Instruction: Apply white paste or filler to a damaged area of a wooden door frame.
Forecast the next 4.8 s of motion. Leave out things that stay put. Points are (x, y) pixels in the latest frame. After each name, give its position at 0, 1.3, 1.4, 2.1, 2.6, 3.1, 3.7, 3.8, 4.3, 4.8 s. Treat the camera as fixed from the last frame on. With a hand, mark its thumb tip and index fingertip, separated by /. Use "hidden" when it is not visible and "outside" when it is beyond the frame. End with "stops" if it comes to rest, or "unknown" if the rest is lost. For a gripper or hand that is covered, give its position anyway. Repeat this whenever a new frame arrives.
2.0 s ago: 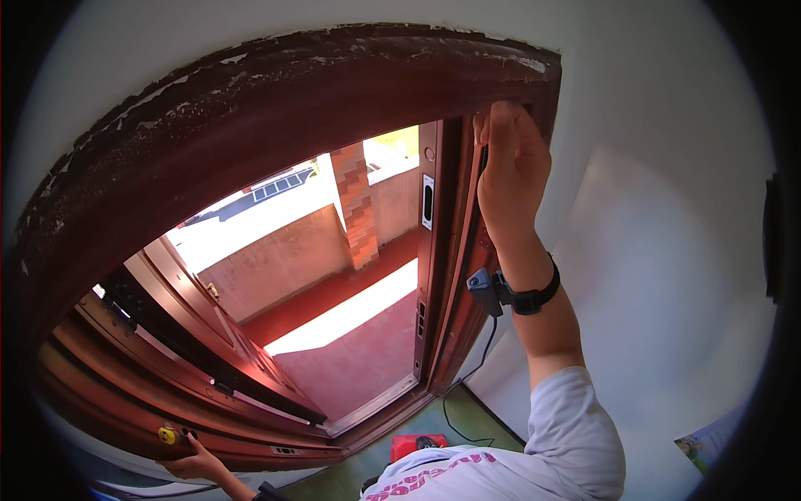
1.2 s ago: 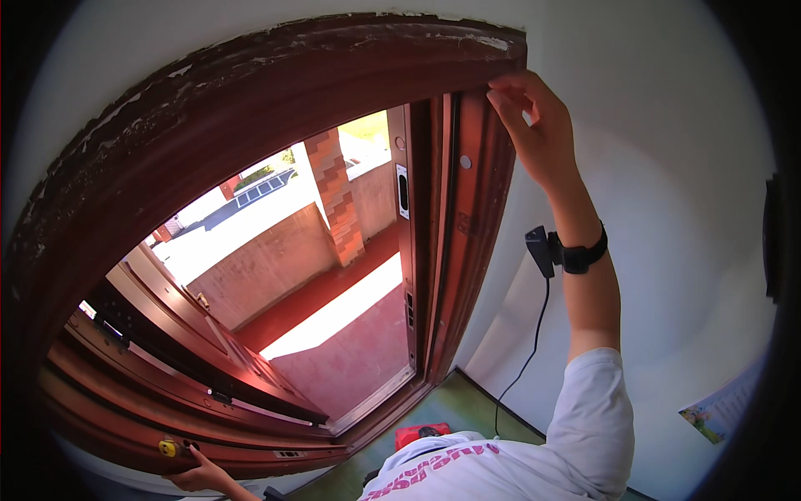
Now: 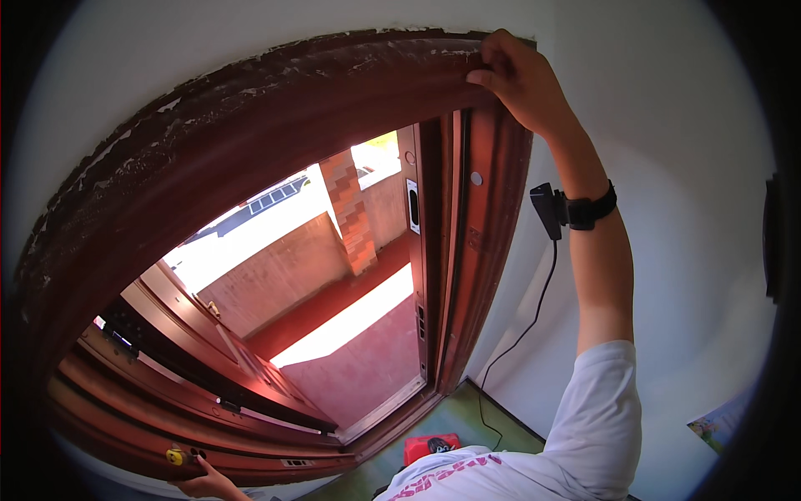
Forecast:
right hand: (466, 76)/(491, 58) (492, 63)/(497, 55) (493, 63)/(497, 54) (489, 66)/(493, 57) (474, 71)/(490, 72) (467, 69)/(488, 64) (470, 71)/(489, 64) (472, 69)/(487, 62) (479, 62)/(493, 58) (478, 75)/(485, 66)

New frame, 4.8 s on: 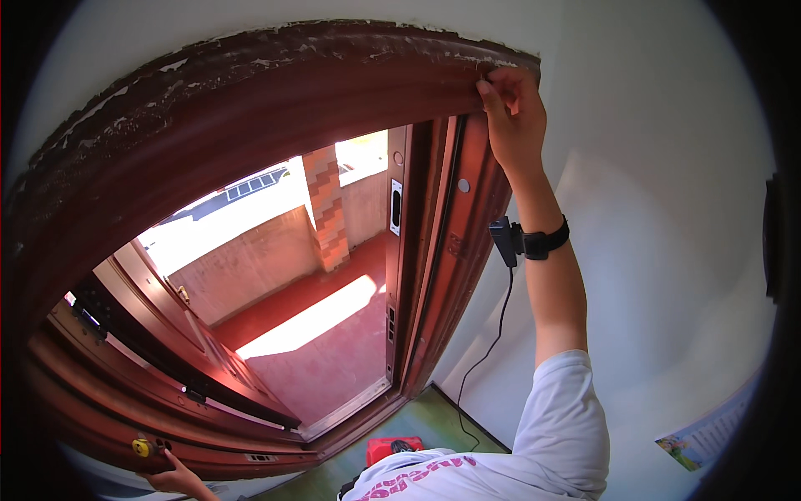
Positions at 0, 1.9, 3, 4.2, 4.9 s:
left hand: (157, 448)/(136, 469) (188, 467)/(169, 474) (125, 361)/(118, 342) (55, 236)/(30, 210) (55, 245)/(27, 230)
right hand: (481, 84)/(489, 75) (469, 330)/(474, 331) (524, 271)/(514, 282) (533, 67)/(528, 85) (531, 76)/(523, 86)

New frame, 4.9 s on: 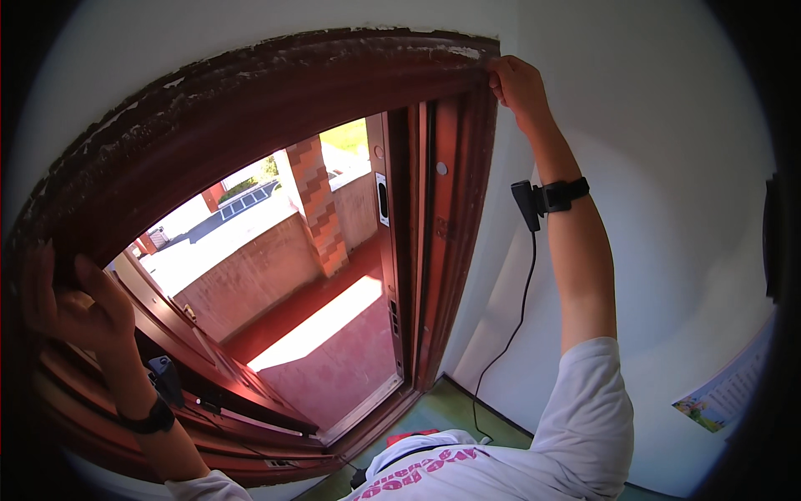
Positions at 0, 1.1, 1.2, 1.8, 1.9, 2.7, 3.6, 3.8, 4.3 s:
left hand: (68, 254)/(42, 239) (68, 257)/(41, 245) (67, 256)/(41, 243) (69, 261)/(42, 246) (69, 260)/(43, 243) (65, 263)/(43, 244) (292, 309)/(279, 297) (324, 329)/(322, 315) (324, 347)/(327, 340)
right hand: (491, 58)/(485, 69) (479, 55)/(479, 67) (481, 53)/(480, 64) (479, 61)/(479, 70) (479, 59)/(480, 69) (510, 69)/(509, 91) (529, 409)/(525, 407) (539, 390)/(527, 387) (553, 356)/(541, 359)

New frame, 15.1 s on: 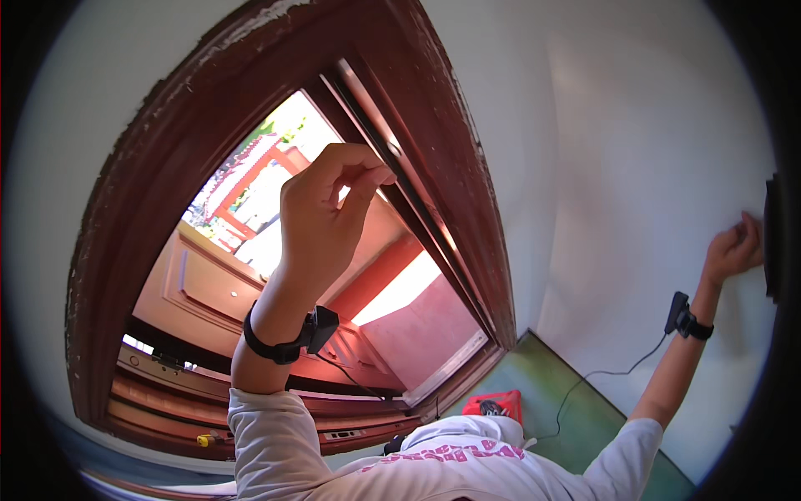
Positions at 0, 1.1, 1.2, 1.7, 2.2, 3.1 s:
left hand: (377, 170)/(380, 160) (574, 284)/(575, 293) (573, 283)/(570, 304) (578, 297)/(582, 289) (562, 300)/(572, 302) (455, 299)/(457, 280)
right hand: (748, 222)/(748, 211) (637, 410)/(634, 405) (638, 407)/(634, 401) (617, 403)/(613, 397) (605, 398)/(601, 393) (581, 327)/(580, 323)

